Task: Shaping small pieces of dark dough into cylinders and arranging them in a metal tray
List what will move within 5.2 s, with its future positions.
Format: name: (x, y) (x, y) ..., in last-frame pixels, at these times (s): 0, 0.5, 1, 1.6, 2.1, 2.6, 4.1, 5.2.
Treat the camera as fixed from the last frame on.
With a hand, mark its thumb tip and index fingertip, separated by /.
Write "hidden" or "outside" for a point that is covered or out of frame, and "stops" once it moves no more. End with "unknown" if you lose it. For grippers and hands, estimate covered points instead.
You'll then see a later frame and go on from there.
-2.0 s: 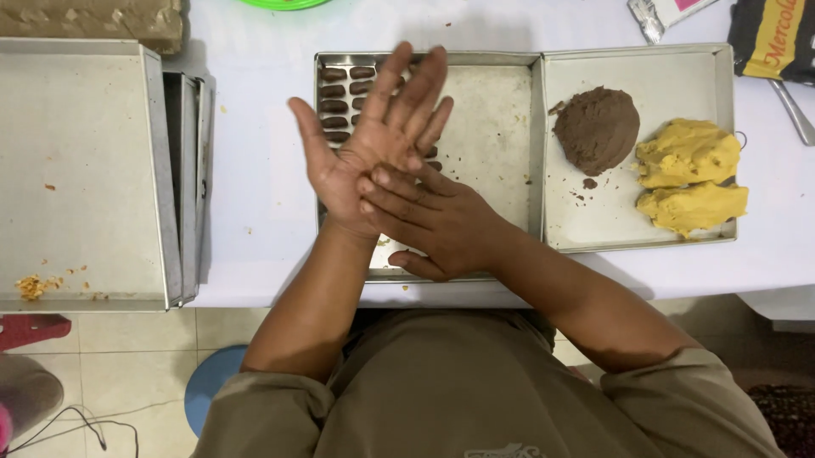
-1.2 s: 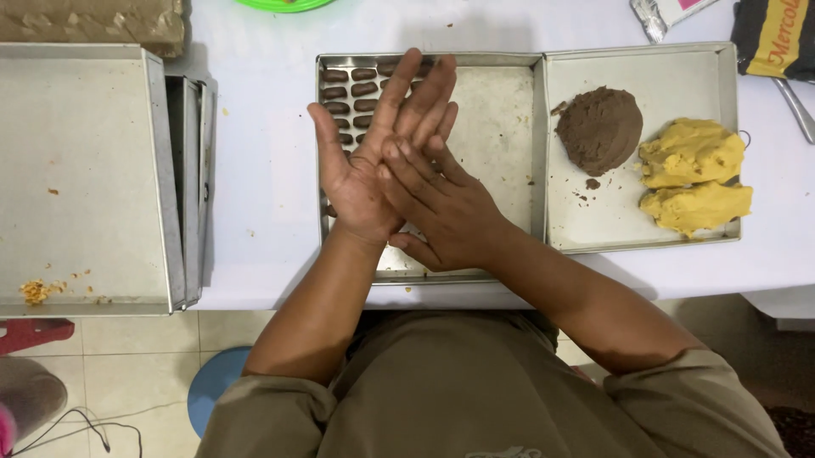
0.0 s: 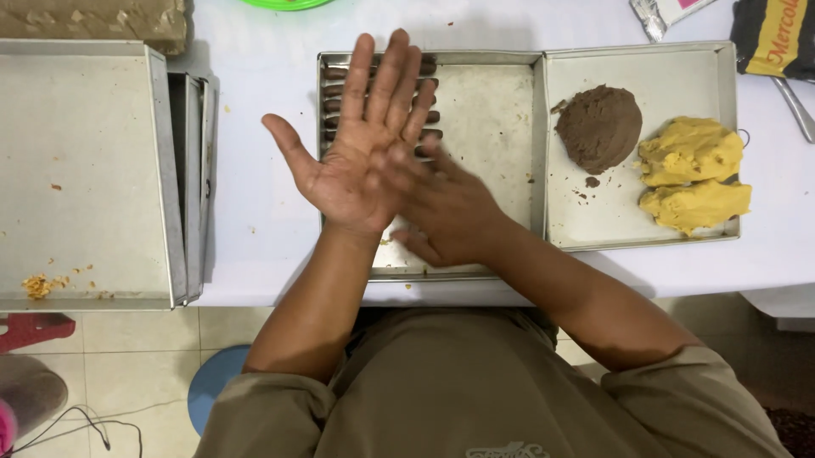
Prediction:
small dark dough cylinder: hidden (385, 155) hidden hidden (393, 152) (405, 168) (400, 161) (377, 176)
left hand: (264, 121)/(367, 39) (258, 120)/(361, 35) (270, 120)/(368, 39) (276, 113)/(381, 36) (282, 110)/(386, 42) (327, 90)/(437, 65) (317, 93)/(418, 55) (289, 105)/(389, 48)
right hand: (391, 236)/(369, 180) (399, 199)/(391, 137) (394, 217)/(378, 156) (389, 251)/(359, 206) (405, 199)/(397, 135) (412, 188)/(409, 144) (407, 200)/(406, 134) (398, 227)/(390, 159)

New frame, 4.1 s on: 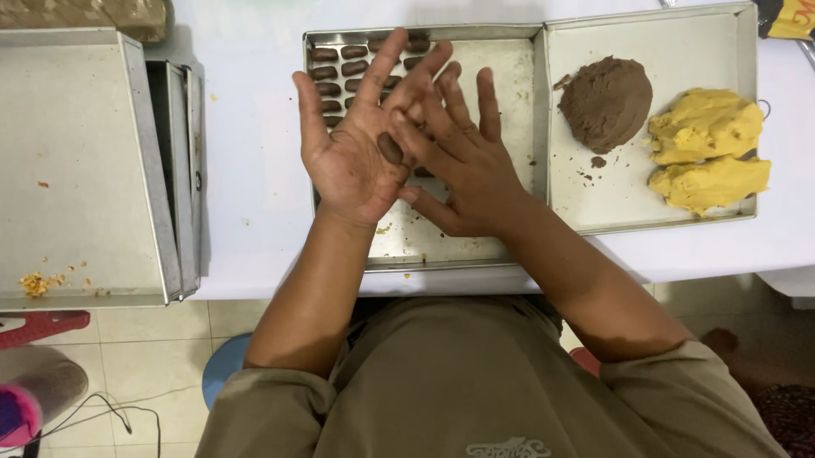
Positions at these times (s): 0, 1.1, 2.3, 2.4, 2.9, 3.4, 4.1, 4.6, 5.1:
small dark dough cylinder: (390, 148) (367, 164) (388, 162) (390, 164) (413, 155) (425, 187) stops
left hand: (297, 78)/(405, 32) (268, 92)/(374, 25) (279, 110)/(392, 36) (288, 114)/(401, 40) (262, 119)/(362, 33) (252, 119)/(348, 34) (183, 70)/(231, 23) (225, 87)/(243, 57) (222, 104)/(247, 71)
right hand: (400, 188)/(395, 118) (391, 217)/(380, 146) (395, 173)/(394, 161) (391, 174)/(398, 163) (416, 162)/(424, 152) (423, 191)/(429, 180) (506, 153)/(512, 127) (606, 145)/(643, 96) (608, 160)/(627, 126)

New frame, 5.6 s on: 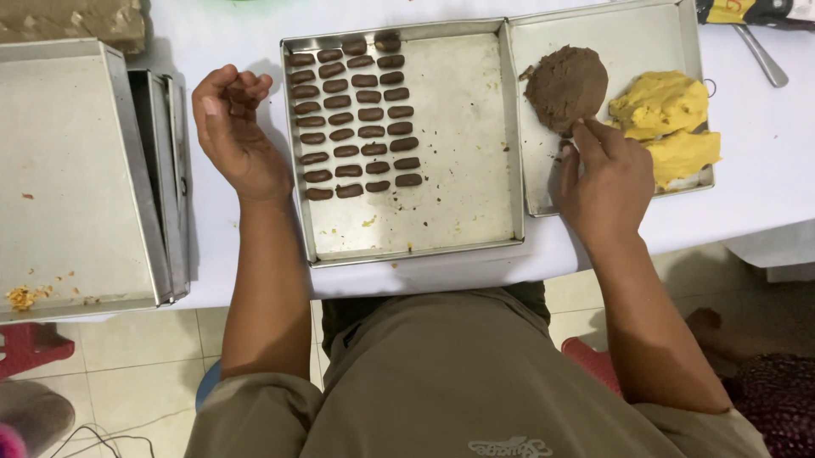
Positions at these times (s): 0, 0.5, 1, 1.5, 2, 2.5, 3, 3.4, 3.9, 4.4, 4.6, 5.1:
small dark dough piece: hidden hidden hidden hidden (582, 142) (576, 144) (577, 144) (573, 154) (573, 152) (578, 156) (575, 154) (570, 155)
right hand: (574, 149)/(576, 124) (580, 147)/(575, 140) (561, 144)/(599, 115) (570, 144)/(580, 140) (573, 146)/(597, 114) (570, 149)/(588, 139) (562, 151)/(585, 128) (568, 158)/(578, 156) (567, 159)/(583, 126) (579, 161)/(592, 148) (574, 165)/(583, 147) (568, 166)/(569, 155)

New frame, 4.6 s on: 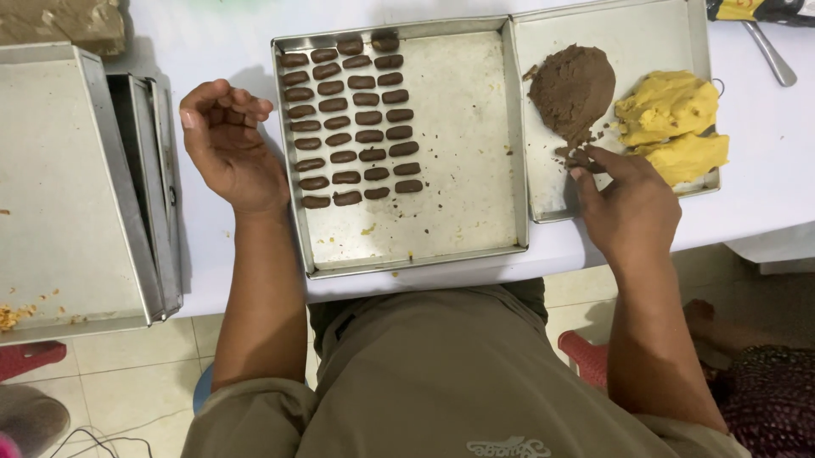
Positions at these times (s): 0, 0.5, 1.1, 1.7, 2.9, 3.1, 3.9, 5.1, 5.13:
small dark dough piece: (581, 159) (576, 160) (587, 155) (565, 152) hidden hidden hidden hidden hidden
left hand: (185, 116)/(223, 90) (184, 120)/(221, 92) (182, 119)/(219, 91) (179, 120)/(214, 91) (267, 74)/(351, 70) (280, 86)/(354, 87) (260, 105)/(338, 112) (256, 97)/(329, 15) (262, 97)/(337, 20)
right hand: (580, 170)/(589, 152) (574, 172)/(575, 160) (585, 160)/(587, 153) (560, 157)/(570, 147) (365, 179)/(338, 134) (375, 191)/(346, 138) (392, 187)/(361, 155) (371, 196)/(347, 126) (374, 201)/(345, 130)

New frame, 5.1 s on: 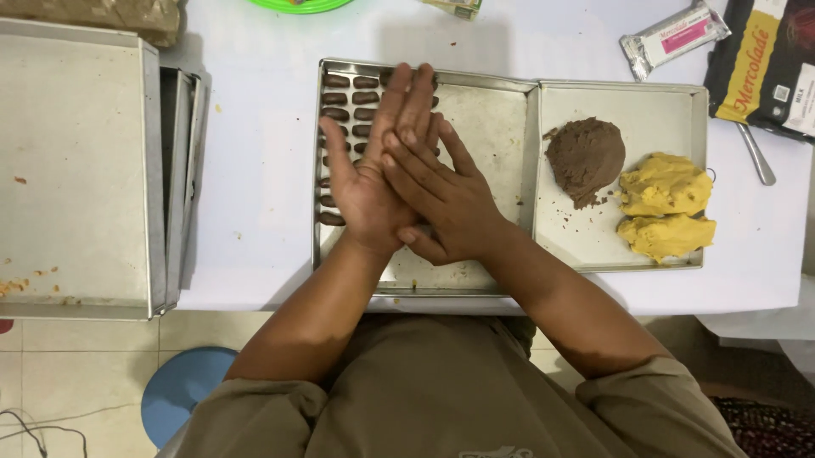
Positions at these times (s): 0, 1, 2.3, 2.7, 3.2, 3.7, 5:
small dark dough piece: hidden hidden hidden (371, 190) (402, 190) (453, 152) (460, 146)
left hand: (317, 121)/(400, 65) (331, 139)/(408, 73) (307, 137)/(397, 63) (265, 131)/(340, 44) (326, 127)/(417, 67) (424, 135)/(460, 110) (450, 150)/(459, 136)
right hand: (401, 233)/(387, 164) (415, 214)/(421, 134) (416, 216)/(406, 146) (408, 254)/(375, 206) (409, 201)/(398, 171) (450, 168)/(461, 148) (475, 157)/(468, 144)

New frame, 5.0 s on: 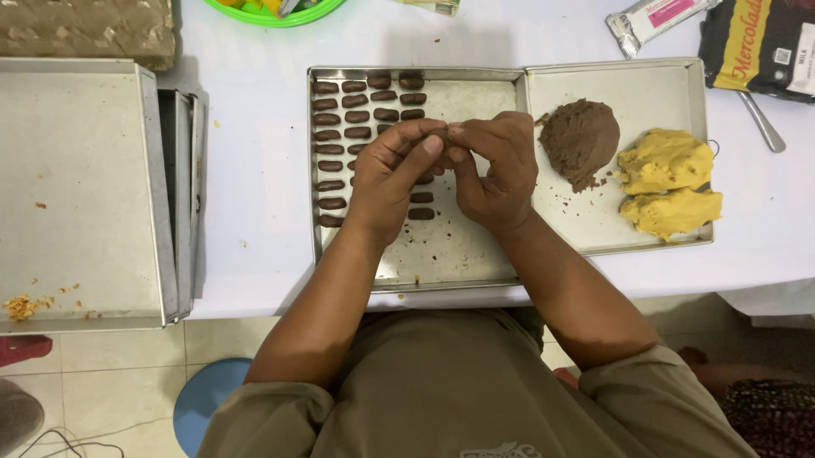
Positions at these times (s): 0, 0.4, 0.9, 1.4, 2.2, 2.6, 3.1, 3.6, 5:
small dark dough piece: (442, 136) (429, 135) (437, 139) (453, 146) (388, 186) hidden hidden hidden (398, 157)
left hand: (433, 141)/(442, 127) (413, 127)/(440, 122) (425, 131)/(436, 146) (442, 143)/(449, 124) (299, 126)/(384, 75) (286, 131)/(370, 68) (277, 129)/(365, 65) (279, 134)/(377, 66) (279, 135)/(373, 62)
right hand: (457, 145)/(449, 133) (480, 136)/(476, 124) (655, 110)/(647, 122) (454, 156)/(453, 122) (393, 218)/(381, 170) (403, 228)/(380, 165) (397, 266)/(366, 217) (397, 259)/(371, 204) (411, 196)/(402, 131)

